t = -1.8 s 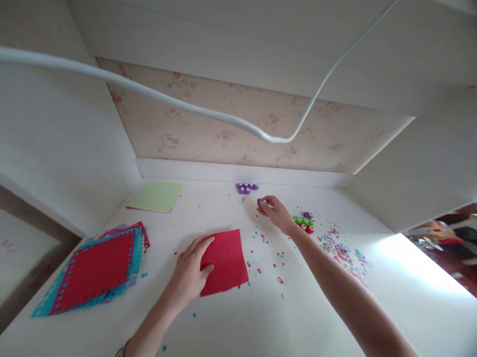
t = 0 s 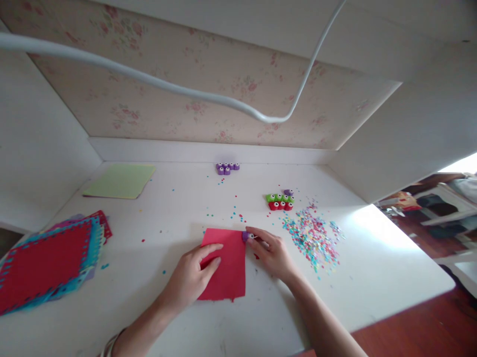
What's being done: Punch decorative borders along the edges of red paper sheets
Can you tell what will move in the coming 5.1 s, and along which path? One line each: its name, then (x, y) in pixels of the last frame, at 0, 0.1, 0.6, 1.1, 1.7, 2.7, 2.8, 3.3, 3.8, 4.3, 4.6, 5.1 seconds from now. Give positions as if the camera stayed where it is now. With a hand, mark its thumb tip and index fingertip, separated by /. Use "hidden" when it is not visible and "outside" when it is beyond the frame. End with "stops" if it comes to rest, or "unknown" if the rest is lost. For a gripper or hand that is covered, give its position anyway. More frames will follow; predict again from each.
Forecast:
red paper sheet: (223, 265) (227, 267) (230, 277) (228, 279) (228, 279) (229, 280) (228, 282) (227, 281) (224, 272) stops
purple craft punch: (247, 237) (247, 239) (243, 241) (240, 242) (239, 241) (240, 243) (240, 243) (253, 245) (258, 240) (286, 188) (280, 189) (280, 192)
left hand: (218, 257)/(224, 246) (220, 262)/(225, 246) (240, 280)/(241, 257) (238, 282)/(238, 257) (239, 282)/(237, 258) (240, 284)/(238, 261) (239, 285)/(238, 261) (237, 283)/(237, 261) (230, 271)/(234, 257) stops
right hand: (251, 239)/(245, 231) (249, 242)/(243, 233) (247, 239)/(243, 239) (246, 240)/(244, 240) (244, 240)/(244, 241) (243, 241)/(246, 243) (243, 242)/(245, 243) (258, 239)/(254, 238) (262, 242)/(258, 237) (291, 185)/(286, 184) (285, 189)/(278, 189) (288, 191)/(279, 192)

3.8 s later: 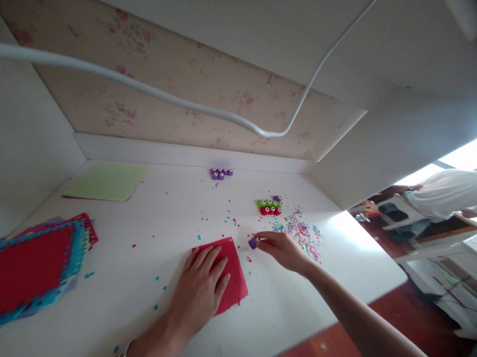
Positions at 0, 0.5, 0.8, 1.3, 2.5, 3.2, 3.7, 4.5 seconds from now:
red paper sheet: (221, 275) (222, 276) (222, 274) (222, 275) (216, 278) (214, 286) stops
purple craft punch: (253, 242) (277, 194) (272, 196) stops
purple craft punch: (221, 176) (221, 176) (221, 176) (221, 176) (226, 189) (236, 241) stops
left hand: (226, 273)/(230, 260) (224, 272)/(230, 259) (223, 272)/(229, 258) (223, 272)/(229, 258) (216, 258)/(214, 240) (211, 252)/(212, 253) stops
right hand: (257, 244)/(252, 240) (281, 191)/(276, 191) (276, 195)/(269, 195) (278, 197)/(269, 197) (228, 190)/(226, 186) (236, 246)/(235, 237) (235, 248)/(234, 239) (236, 249)/(233, 242)

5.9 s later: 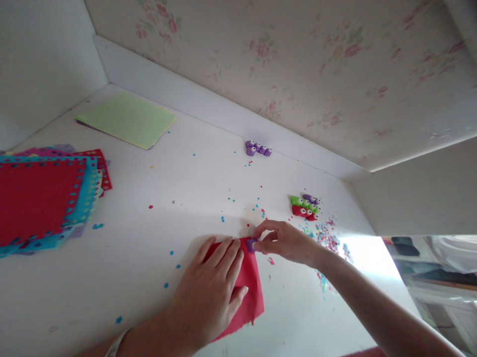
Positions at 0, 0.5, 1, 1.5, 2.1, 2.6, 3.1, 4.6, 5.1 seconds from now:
red paper sheet: (236, 286) (234, 282) (234, 280) (233, 281) (231, 284) (232, 292) (238, 300) (243, 313) (244, 316)
left hand: (249, 285)/(248, 250) (248, 282)/(246, 246) (248, 281)/(245, 247) (243, 277)/(247, 246) (258, 271)/(270, 246) (261, 273)/(270, 250) (239, 249)/(245, 234) (255, 263)/(258, 257) (256, 265)/(260, 262)
right hand: (254, 247)/(255, 244) (253, 246)/(255, 241) (253, 246)/(255, 241) (252, 247)/(256, 243) (264, 246)/(257, 244) (262, 249)/(257, 245) (261, 241)/(260, 238) (255, 259)/(253, 250) (252, 259)/(255, 246)

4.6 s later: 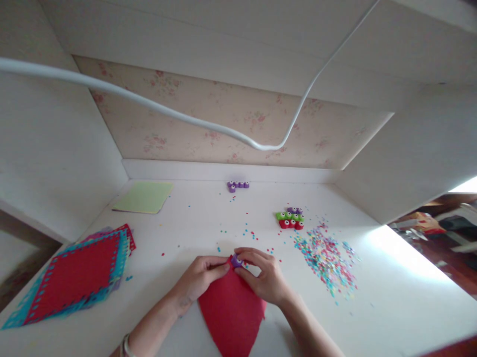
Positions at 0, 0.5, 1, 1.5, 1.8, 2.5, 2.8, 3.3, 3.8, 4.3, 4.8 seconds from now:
red paper sheet: (233, 308) (233, 310) (230, 312) (229, 311) (229, 312) (229, 318) (230, 321) (229, 309) (232, 298) (226, 289) (225, 287)
purple craft punch: (237, 261) (238, 262) (236, 266) (236, 266) (237, 268) (248, 257) (253, 247) (298, 203) (287, 206) hidden hidden
left hand: (234, 267)/(241, 266) (235, 268)/(242, 269) (234, 267)/(242, 265) (233, 268)/(241, 272) (234, 269)/(241, 272) (233, 270)/(239, 265) (234, 273)/(241, 268) (221, 269)/(231, 263) (226, 280)/(234, 277) (227, 275)/(233, 269) (226, 276)/(232, 268)
right hand: (240, 269)/(236, 261) (240, 271)/(238, 258) (241, 272)/(236, 264) (240, 272)/(235, 263) (242, 275)/(238, 268) (250, 261)/(245, 254) (255, 252)/(252, 246) (300, 204)/(297, 201) (290, 208)/(283, 208) (264, 199)/(256, 195) (235, 194)/(229, 189)

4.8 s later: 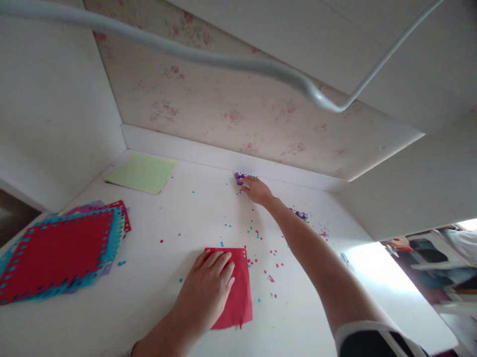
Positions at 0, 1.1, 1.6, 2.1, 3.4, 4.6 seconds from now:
red paper sheet: (228, 288) (225, 288) (229, 312) (229, 309) (229, 309) (232, 301)
purple craft punch: (240, 182) (264, 260) (257, 267) (257, 266) (246, 269) (245, 265)
left hand: (230, 276)/(237, 268) (230, 271)/(232, 249) (231, 265)/(232, 268) (230, 261)/(233, 265) (247, 298)/(243, 267) (249, 296)/(244, 263)
right hand: (243, 187)/(238, 180) (266, 262)/(262, 252) (262, 268)/(254, 261) (264, 270)/(256, 262) (249, 274)/(275, 268) (247, 273)/(272, 277)

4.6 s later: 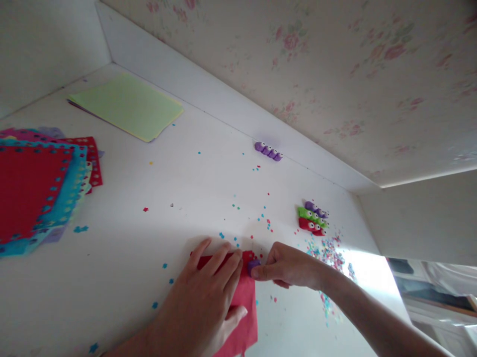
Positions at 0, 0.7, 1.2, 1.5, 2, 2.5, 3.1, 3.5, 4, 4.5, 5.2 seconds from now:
red paper sheet: (227, 306) (229, 307) (228, 315) (220, 320) (221, 312) (221, 316) (220, 311) (218, 309) (208, 308) (221, 323) (234, 346)
purple craft punch: (254, 268) (256, 272) (258, 275) (259, 277) (280, 276) (320, 213) (308, 202) hidden hidden hidden (337, 221)
purple craft punch: (278, 157) (278, 157) (278, 157) (278, 157) (278, 157) (278, 157) (278, 157) (279, 156) (280, 165) (281, 189) (260, 253)
left hand: (251, 306)/(250, 262) (267, 296)/(277, 276) (262, 306)/(276, 279) (244, 295)/(253, 261) (244, 280)/(245, 250) (243, 274)/(245, 249) (239, 272)/(243, 250) (232, 273)/(234, 249) (223, 273)/(226, 250) (233, 262)/(235, 265) (252, 272)/(240, 285)
right hand: (251, 274)/(282, 286) (269, 278)/(278, 285) (259, 274)/(276, 284) (256, 287)/(274, 284) (286, 279)/(280, 288) (327, 221)/(319, 215) (313, 201)/(307, 200) (285, 164)/(281, 149) (283, 166)/(280, 157) (291, 188)/(282, 185) (276, 274)/(268, 251)

